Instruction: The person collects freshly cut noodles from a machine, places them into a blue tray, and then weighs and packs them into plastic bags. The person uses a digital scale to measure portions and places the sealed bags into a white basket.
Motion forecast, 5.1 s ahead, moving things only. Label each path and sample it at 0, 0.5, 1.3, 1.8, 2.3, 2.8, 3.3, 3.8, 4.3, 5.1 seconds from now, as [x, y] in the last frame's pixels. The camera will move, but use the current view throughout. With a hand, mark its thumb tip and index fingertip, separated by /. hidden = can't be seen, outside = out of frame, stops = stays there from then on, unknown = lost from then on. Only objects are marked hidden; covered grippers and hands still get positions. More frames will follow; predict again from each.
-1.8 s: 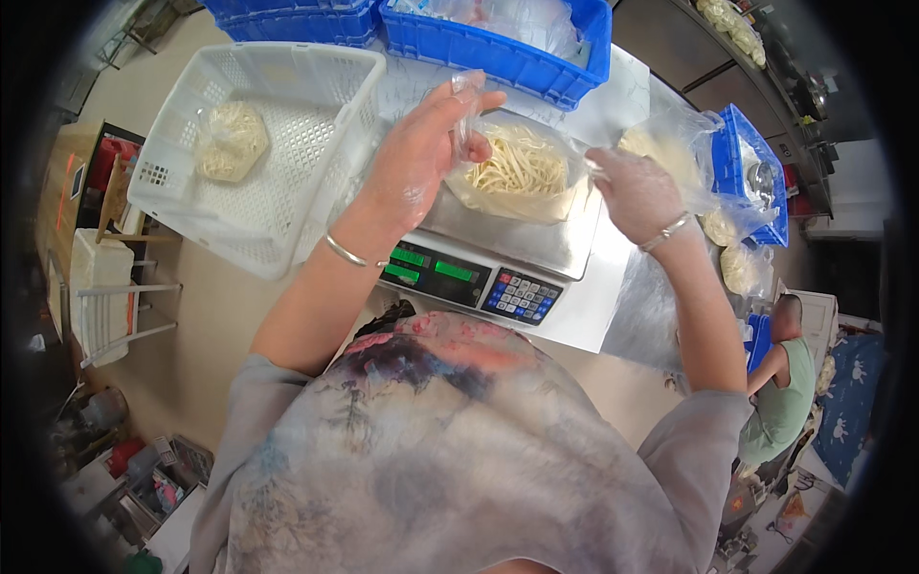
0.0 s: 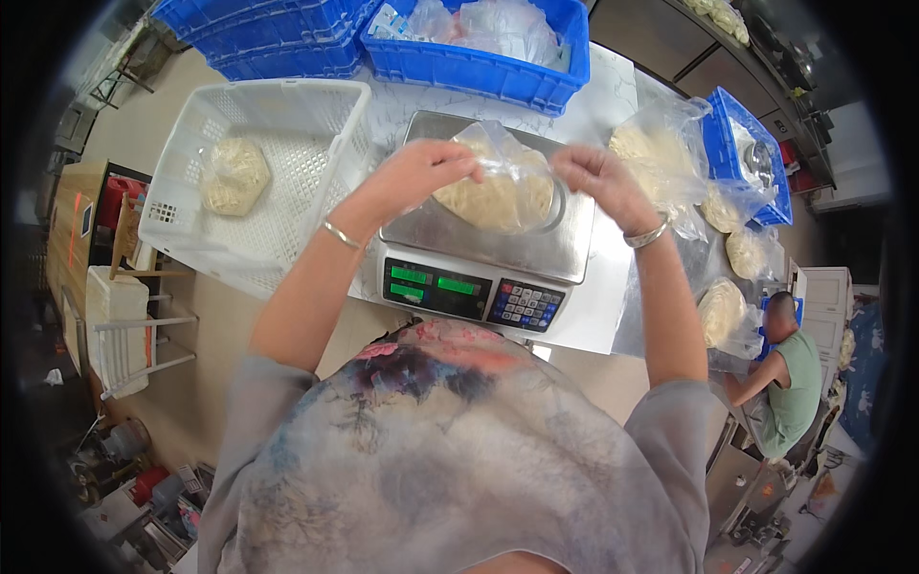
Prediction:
clear plastic bag of noodles: [498, 187] [495, 190] [478, 178] [418, 36] [499, 43] stops
clear plastic bag of noodles: [653, 184] [653, 184] [653, 184] [653, 184] [653, 184] [680, 211] [630, 200] [511, 198] [511, 198] [520, 202]
left hand: [471, 162]/[477, 174] [483, 154]/[512, 154] [425, 95]/[427, 127] outside [490, 26]/[485, 19] [692, 192]/[683, 196] [621, 25]/[648, 60] [382, 144]/[390, 122] [447, 158]/[420, 111] [478, 188]/[494, 178]
right hand: [557, 171]/[552, 182] [539, 196]/[521, 195] [596, 196]/[588, 191] [626, 256]/[618, 259] [673, 273]/[681, 267] [721, 228]/[711, 230] [768, 210]/[748, 220] [706, 211]/[692, 186] [677, 216]/[645, 196] [566, 209]/[574, 204]

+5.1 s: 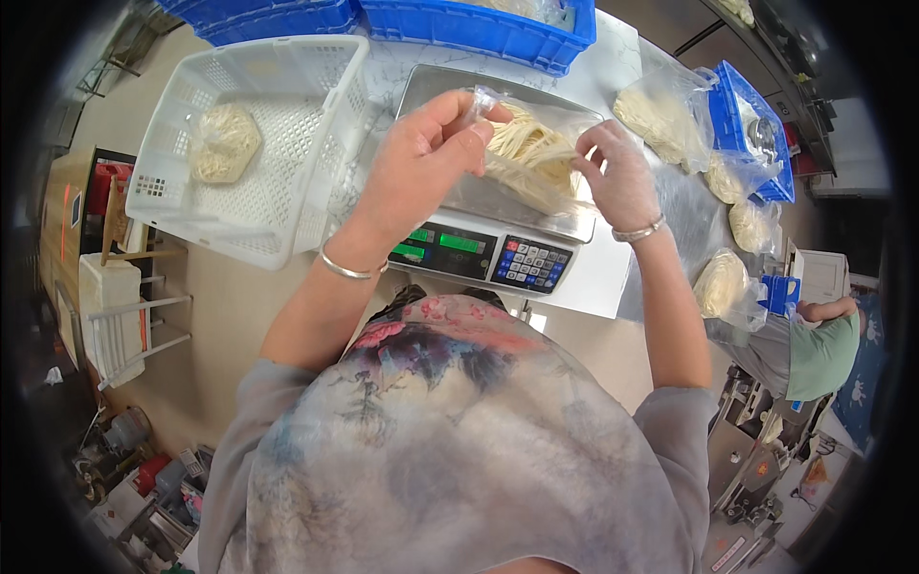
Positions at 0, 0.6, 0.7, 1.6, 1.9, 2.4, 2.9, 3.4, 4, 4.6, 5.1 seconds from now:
clear plastic bag of noodles: [528, 155] [519, 152] [515, 154] [523, 168] [523, 168] [526, 165] [518, 161] [536, 164] [527, 159] outside outside
small bunch of noodle strands: [563, 155] [644, 95] [651, 92] [776, 232] [684, 231] [657, 227] [632, 224] stops
left hand: [490, 129]/[506, 122] [480, 112]/[492, 95] [474, 110]/[484, 87] [468, 123]/[465, 97] [503, 146]/[484, 107] [528, 107]/[544, 117] [494, 105]/[503, 111] [524, 101]/[553, 105] [539, 117]/[536, 137] outside [468, 61]/[469, 47]
right hand: [576, 164]/[583, 160] [698, 71]/[699, 48] [714, 67]/[715, 46] unknown

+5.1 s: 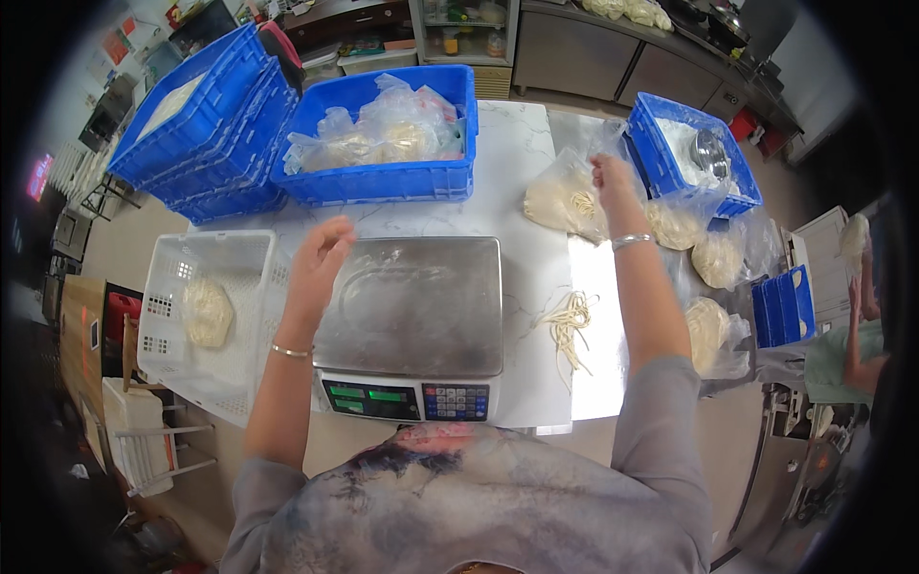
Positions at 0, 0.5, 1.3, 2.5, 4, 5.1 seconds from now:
clear plastic bag of noodles: [564, 204] [426, 200] [358, 326] [361, 314] [330, 342] [340, 331]
handful of noodle strands: hidden hidden hidden [427, 274] [559, 314] [559, 314]
few noodle strands: hidden hidden hidden hidden [390, 302] [635, 293]
left hand: [343, 242]/[346, 224] [341, 295]/[335, 260] [315, 351]/[279, 293] [295, 328]/[316, 337] [307, 329]/[312, 309] [307, 331]/[308, 314]
right hand: [594, 149]/[589, 156] [577, 17]/[555, 16] [568, 322]/[557, 311] [428, 278]/[422, 268] [408, 308]/[402, 294] [662, 263]/[641, 248]

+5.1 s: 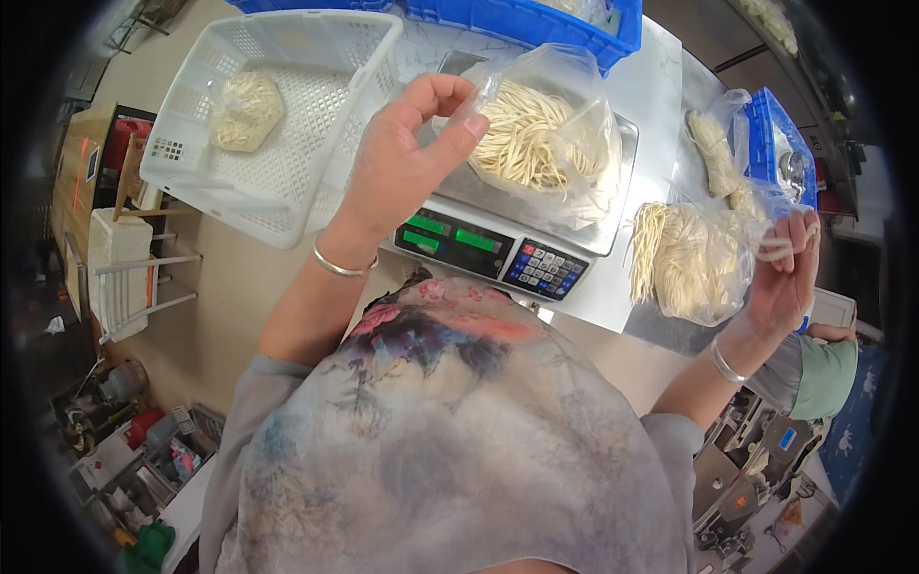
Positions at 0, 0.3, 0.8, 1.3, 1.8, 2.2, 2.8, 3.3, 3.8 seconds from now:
clear plastic bag of noodles: [538, 136] [539, 147] [539, 145] [547, 161] [565, 174] [534, 148] [548, 142] [557, 132] outside
left hand: [481, 122]/[476, 104] [497, 126]/[484, 105] [491, 129]/[497, 136] [576, 92]/[602, 103] [565, 141]/[589, 117] [466, 127]/[472, 134] [501, 129]/[512, 129] [528, 61]/[525, 90] outside
right hand: [809, 235]/[802, 214] [705, 214]/[711, 196] [568, 223]/[570, 223] [585, 157]/[572, 179] [589, 150]/[576, 176] [606, 169]/[603, 187] [625, 141]/[605, 151] [650, 136]/[644, 133] [726, 147]/[729, 153]

